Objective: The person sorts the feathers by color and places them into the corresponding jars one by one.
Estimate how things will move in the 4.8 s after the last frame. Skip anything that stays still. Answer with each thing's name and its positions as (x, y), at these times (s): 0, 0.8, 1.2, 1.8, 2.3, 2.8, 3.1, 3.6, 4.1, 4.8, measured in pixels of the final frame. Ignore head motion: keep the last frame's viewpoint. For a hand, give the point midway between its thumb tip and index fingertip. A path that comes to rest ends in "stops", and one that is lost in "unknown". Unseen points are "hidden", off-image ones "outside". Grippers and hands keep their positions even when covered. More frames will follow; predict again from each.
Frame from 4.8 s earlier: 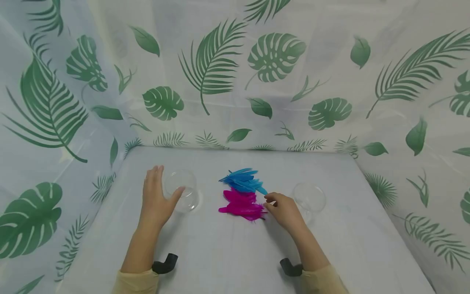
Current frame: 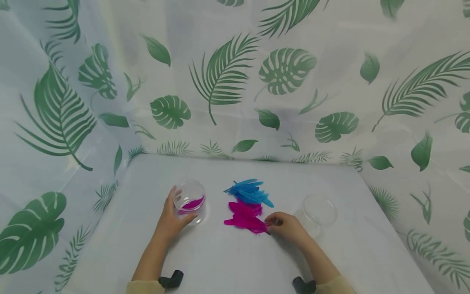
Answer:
narrow magenta feather: (250, 224) (250, 216) (250, 211) (246, 198) (223, 183) (194, 190) (186, 198) (190, 205) stops
right hand: (274, 224) (276, 217) (276, 212) (276, 197) (254, 179) (222, 182) (210, 189) (201, 197) (203, 193) (264, 201)

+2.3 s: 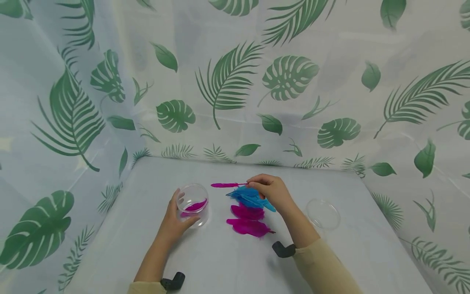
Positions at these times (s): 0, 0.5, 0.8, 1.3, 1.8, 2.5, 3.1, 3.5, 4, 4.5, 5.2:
narrow magenta feather: (226, 185) (197, 193) (190, 199) (193, 207) stops
broad magenta feather: (251, 229) (251, 229) (251, 229) (251, 229) (251, 229) (251, 229) (251, 229) (252, 230) (253, 228) (253, 222) (250, 212)
right hand: (256, 183) (225, 185) (213, 192) (204, 199) (206, 196) (267, 205) (275, 227) (276, 229) (277, 227) (278, 220) (275, 209)

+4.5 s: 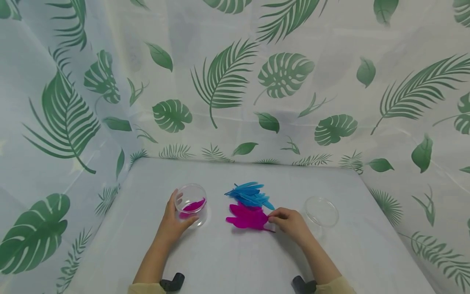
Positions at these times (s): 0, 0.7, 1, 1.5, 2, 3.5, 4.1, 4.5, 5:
broad magenta feather: (251, 220) (248, 210) (240, 195) (207, 188) (193, 197) (193, 203) stops
right hand: (276, 218) (273, 207) (266, 192) (233, 182) (218, 187) (209, 192) (269, 209) (276, 228) (275, 231)

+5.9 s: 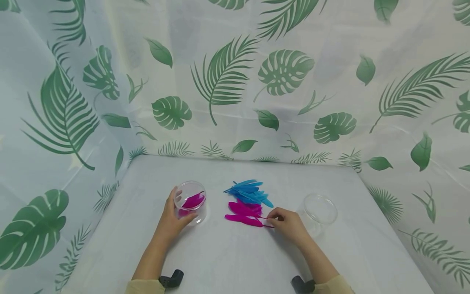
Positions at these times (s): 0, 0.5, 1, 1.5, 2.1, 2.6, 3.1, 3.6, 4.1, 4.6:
narrow magenta feather: (248, 212) (244, 199) (210, 183) (193, 197) (192, 198) (193, 198) hidden hidden hidden hidden
right hand: (275, 219) (270, 202) (239, 181) (216, 188) (213, 187) (262, 197) (264, 219) (264, 220) (265, 217) (276, 227)

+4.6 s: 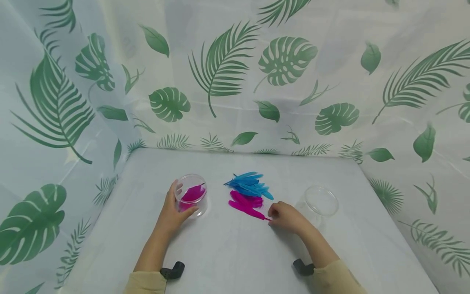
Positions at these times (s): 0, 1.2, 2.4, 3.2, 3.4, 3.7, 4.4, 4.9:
long magenta feather: (248, 210) (228, 174) (191, 191) (193, 191) hidden hidden hidden hidden
right hand: (277, 220) (255, 175) (204, 188) (262, 205) (263, 211) (262, 213) (265, 208) (266, 193)

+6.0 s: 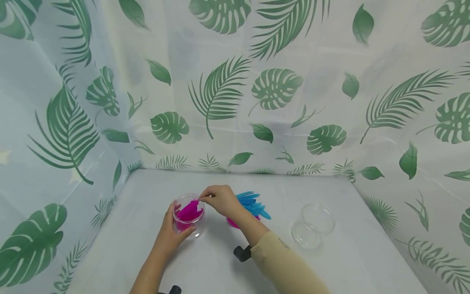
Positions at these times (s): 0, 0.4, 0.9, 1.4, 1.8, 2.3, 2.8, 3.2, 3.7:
short magenta feather: (242, 223) (242, 223) (242, 223) (242, 223) (242, 223) (242, 222) (243, 220) (243, 214) (235, 192)
right hand: (209, 199) (202, 206) (204, 203) (255, 212) (263, 230) (262, 231) (263, 229) (264, 220) (259, 195)

